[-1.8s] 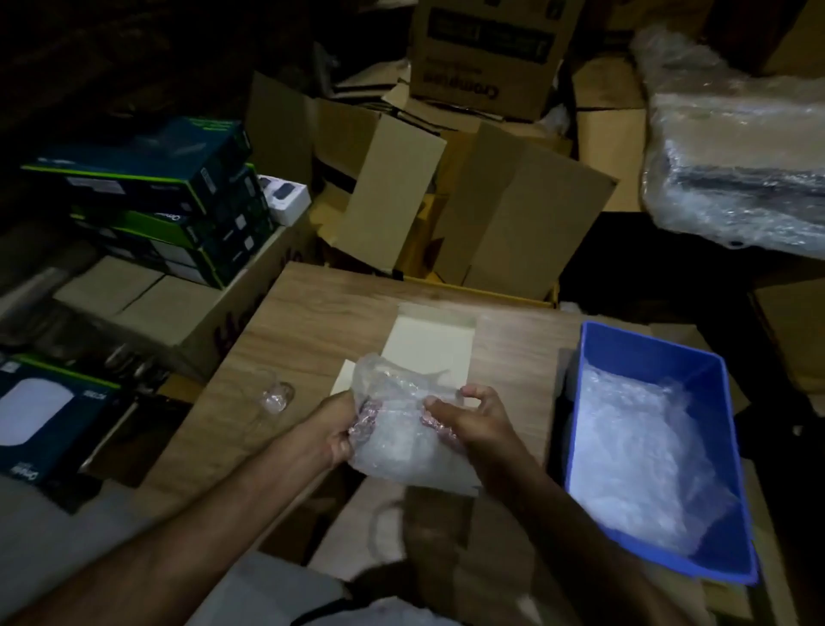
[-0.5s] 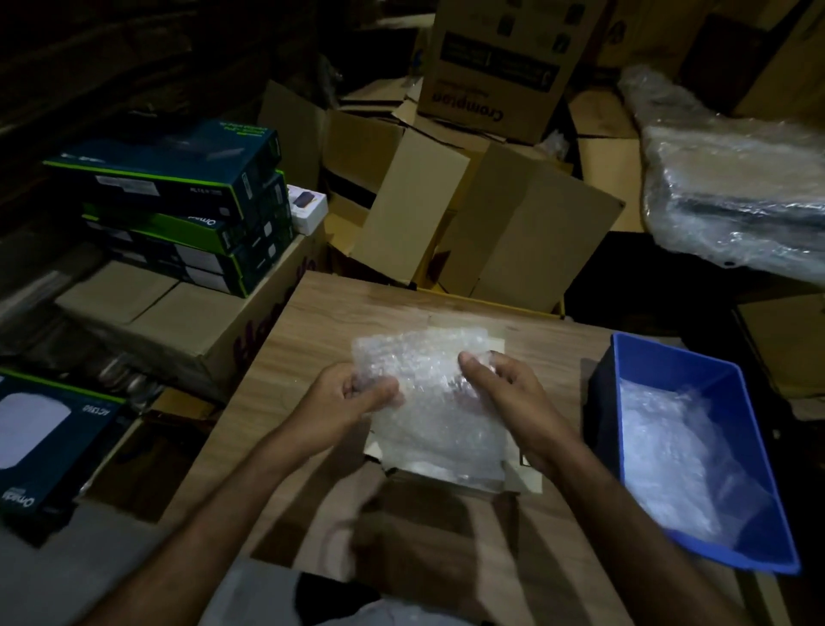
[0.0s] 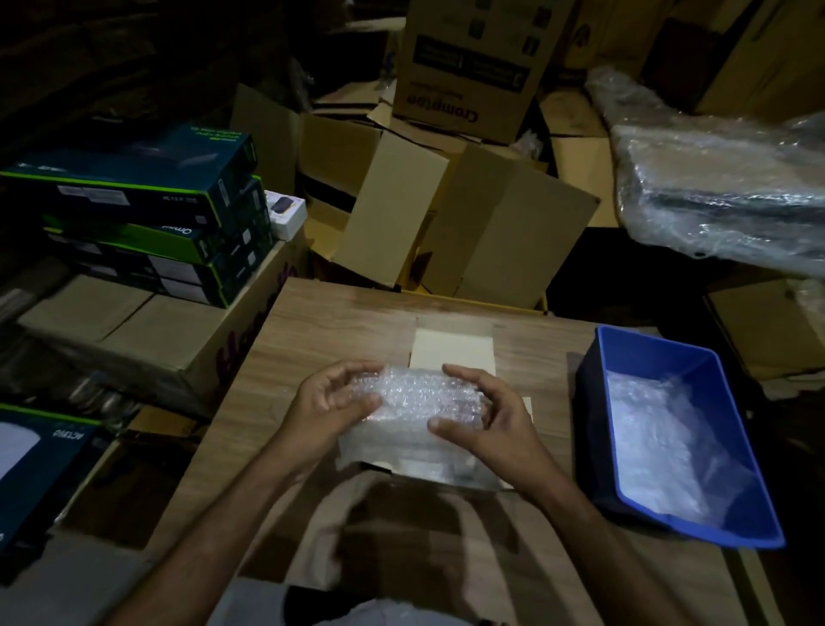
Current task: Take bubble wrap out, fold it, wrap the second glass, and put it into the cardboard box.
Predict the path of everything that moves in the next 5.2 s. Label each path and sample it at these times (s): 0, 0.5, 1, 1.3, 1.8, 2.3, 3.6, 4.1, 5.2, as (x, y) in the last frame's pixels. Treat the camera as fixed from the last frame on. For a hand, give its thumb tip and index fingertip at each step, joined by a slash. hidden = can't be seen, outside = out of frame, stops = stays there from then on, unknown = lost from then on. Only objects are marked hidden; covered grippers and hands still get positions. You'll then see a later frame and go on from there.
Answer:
bubble wrap sheet: (415, 419) (422, 430) (417, 423) (411, 407) (419, 442) (397, 433) (448, 448) stops
clear drinking glass: (282, 408) (282, 408) (282, 408) (282, 408) (282, 408) (282, 408) (312, 409) (389, 406) (435, 427)
left hand: (382, 402)/(381, 363) (391, 395)/(393, 392) (387, 439)/(396, 398) (400, 399)/(396, 367) (383, 394)/(400, 401) (365, 415)/(380, 404) (316, 418)/(307, 374) (394, 422)/(380, 382) (438, 445)/(432, 406)
right hand: (431, 426)/(443, 369) (448, 399)/(447, 394) (435, 412)/(435, 386) (426, 410)/(428, 385) (457, 418)/(436, 422) (421, 406)/(413, 405) (340, 388)/(325, 374) (388, 403)/(380, 391) (446, 423)/(454, 420)

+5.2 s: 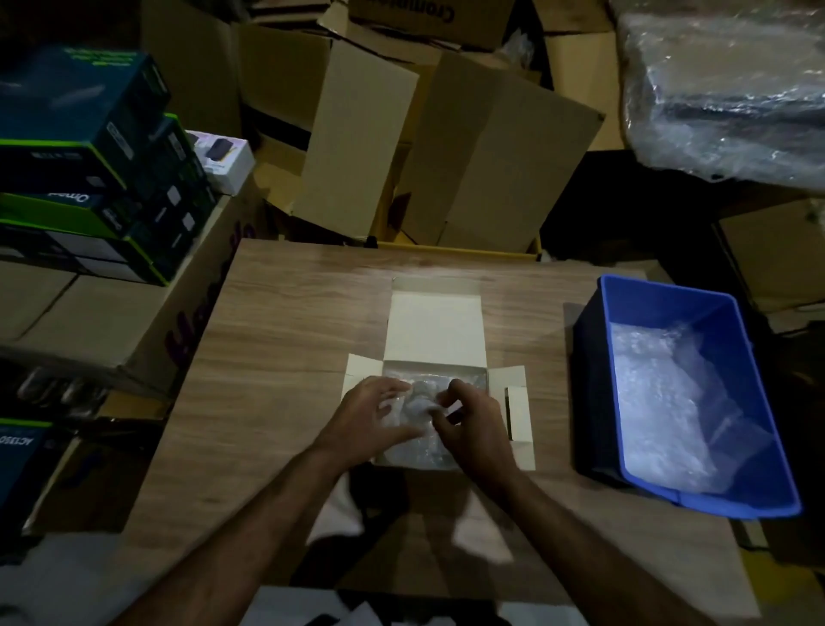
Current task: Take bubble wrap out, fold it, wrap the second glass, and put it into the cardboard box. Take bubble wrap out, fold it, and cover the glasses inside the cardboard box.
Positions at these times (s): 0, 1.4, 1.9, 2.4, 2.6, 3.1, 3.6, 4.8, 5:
clear drinking glass: (418, 407) (434, 418) (433, 417) (423, 410) stops
bubble wrap sheet: (677, 407) (677, 407) (677, 407) (677, 407) (677, 407) (677, 407) (703, 395) (516, 400) (485, 410)
left hand: (420, 434)/(411, 390) (389, 458)/(407, 416) (413, 443)/(417, 409) (537, 408)/(521, 359) (600, 409)/(595, 362) (651, 408)/(641, 359) (660, 454)/(659, 359) (434, 334)/(460, 354) (406, 361)/(425, 379)
right hand: (428, 409)/(436, 406) (446, 426)/(453, 395) (449, 429)/(452, 392) (571, 407)/(576, 363) (645, 414)/(657, 374) (670, 450)/(652, 412) (730, 401)/(712, 374) (576, 402)/(543, 408) (532, 390)/(532, 372)

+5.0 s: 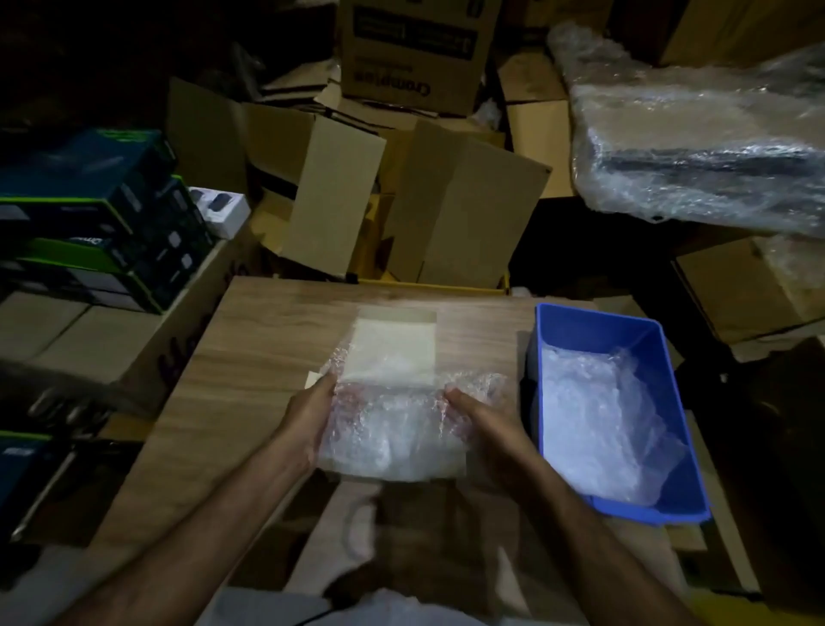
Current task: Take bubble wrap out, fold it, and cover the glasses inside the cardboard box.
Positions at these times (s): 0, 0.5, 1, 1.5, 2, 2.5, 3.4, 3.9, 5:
bubble wrap sheet: (406, 413) (372, 425) (373, 424) (364, 428) (372, 420) (372, 427) (363, 435) (379, 426) (390, 425)
left hand: (341, 370)/(360, 387) (324, 414)/(330, 377) (313, 476)/(319, 455) (355, 391)/(365, 387) (356, 426)/(358, 401) (343, 410)/(350, 399) (344, 426)/(361, 417) (377, 401)/(381, 400) (375, 423)/(378, 406)
right hand: (441, 393)/(453, 382) (440, 406)/(438, 387) (424, 391)/(426, 394) (387, 411)/(389, 396) (381, 446)/(383, 395) (402, 405)/(398, 394) (381, 444)/(383, 441) (374, 444)/(381, 431) (378, 454)/(380, 444)

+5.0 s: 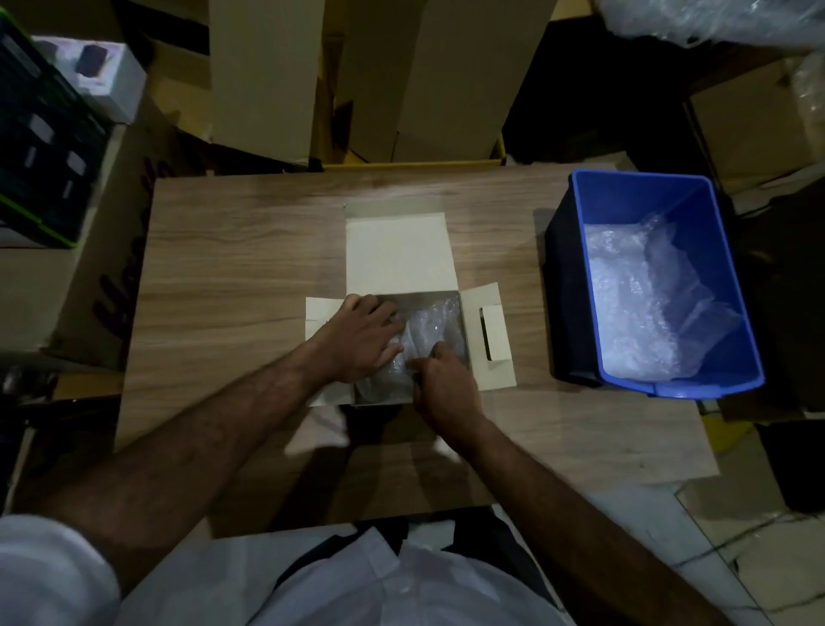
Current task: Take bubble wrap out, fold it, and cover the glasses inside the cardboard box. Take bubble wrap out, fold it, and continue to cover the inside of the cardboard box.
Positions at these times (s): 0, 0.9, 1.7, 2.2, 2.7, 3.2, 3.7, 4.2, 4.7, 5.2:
bubble wrap sheet: (655, 303) (655, 303) (631, 295) (660, 295) (690, 302) (687, 288) (662, 243) (511, 329) (447, 344) (418, 324)
left hand: (401, 345)/(395, 323) (548, 309)/(542, 268) (611, 306)/(619, 255) (629, 305)/(622, 256) (659, 310)/(640, 280) (694, 294)/(683, 237) (648, 245)/(668, 189) (496, 203)/(481, 233) (417, 319)/(413, 293) (364, 303)/(381, 302)
right hand: (409, 377)/(407, 365) (600, 311)/(612, 262) (640, 323)/(621, 316) (685, 300)/(669, 285) (707, 300)/(699, 294) (721, 287)/(710, 247) (747, 241)/(726, 198) (582, 272)/(559, 238) (486, 278)/(479, 281) (479, 300)/(459, 307)

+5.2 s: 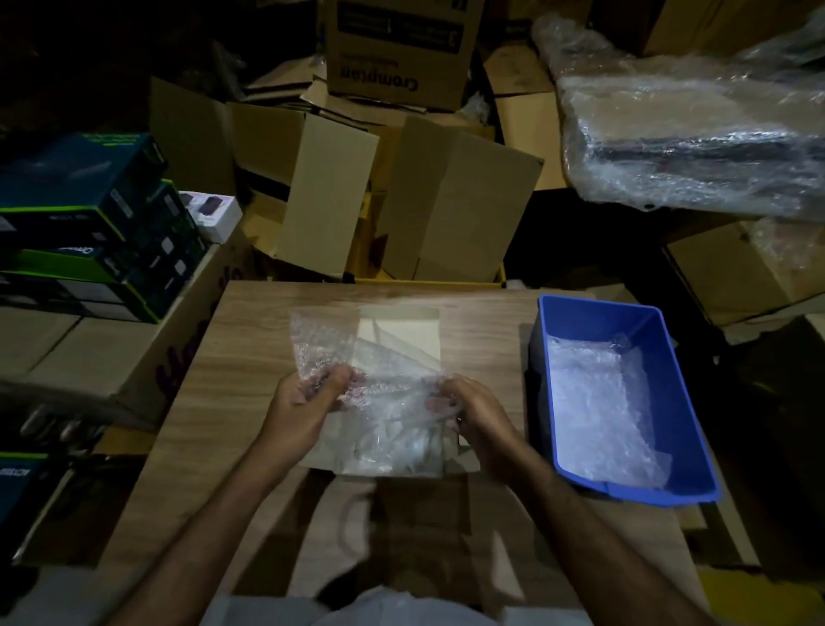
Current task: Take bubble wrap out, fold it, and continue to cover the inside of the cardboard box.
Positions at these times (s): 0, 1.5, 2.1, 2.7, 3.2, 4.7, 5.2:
bubble wrap sheet: (384, 394) (390, 422) (391, 438) (368, 424) (352, 454) (392, 387) (392, 391)
left hand: (343, 371)/(357, 373) (348, 468)/(368, 422) (366, 400)/(344, 363) (361, 427)/(351, 416) (327, 421)/(342, 431) (365, 400)/(371, 394) (383, 432)/(385, 396)
right hand: (437, 382)/(423, 387) (430, 368)/(443, 373) (414, 406)/(429, 384) (399, 421)/(399, 413) (399, 440)/(383, 437) (419, 399)/(413, 394) (412, 445)/(407, 404)

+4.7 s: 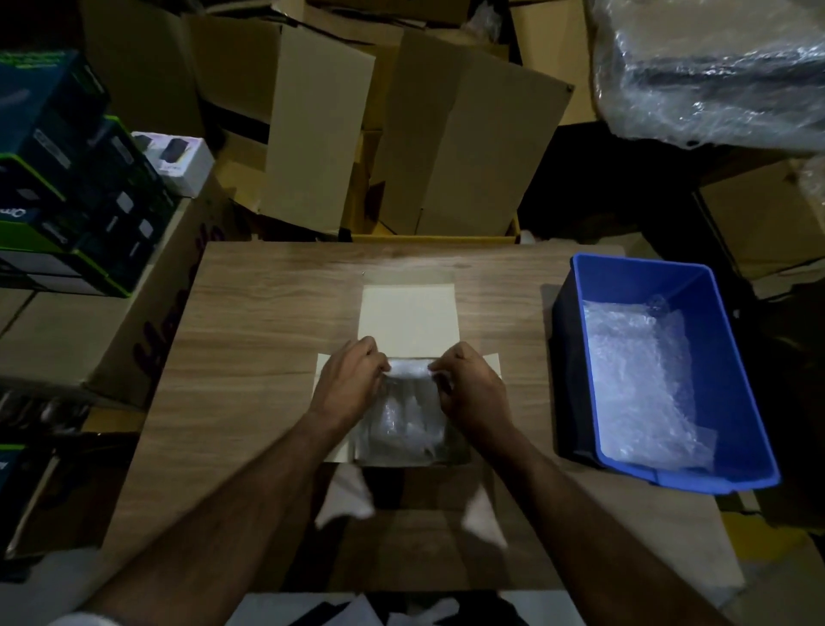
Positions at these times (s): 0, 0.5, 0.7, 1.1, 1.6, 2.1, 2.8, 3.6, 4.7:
bubble wrap sheet: (410, 370) (409, 376) (411, 376) (406, 372) (379, 373) (369, 404) (369, 411) stops
bubble wrap sheet: (644, 383) (644, 383) (644, 383) (644, 383) (644, 383) (644, 383) (644, 383) (644, 383) (712, 358)
left hand: (377, 382)/(383, 375) (399, 417)/(399, 375) (400, 420)/(399, 371) (366, 395)/(382, 386) (342, 356)/(356, 357) (365, 390)/(374, 382) (365, 437)/(365, 388) (544, 414)/(530, 364) (683, 460)/(652, 343)
right hand: (439, 380)/(432, 374) (431, 430)/(424, 383) (426, 445)/(421, 376) (435, 414)/(424, 391) (403, 400)/(405, 392) (365, 436)/(360, 433) (406, 439)/(400, 406) (590, 408)/(601, 368) (732, 376)/(725, 336)

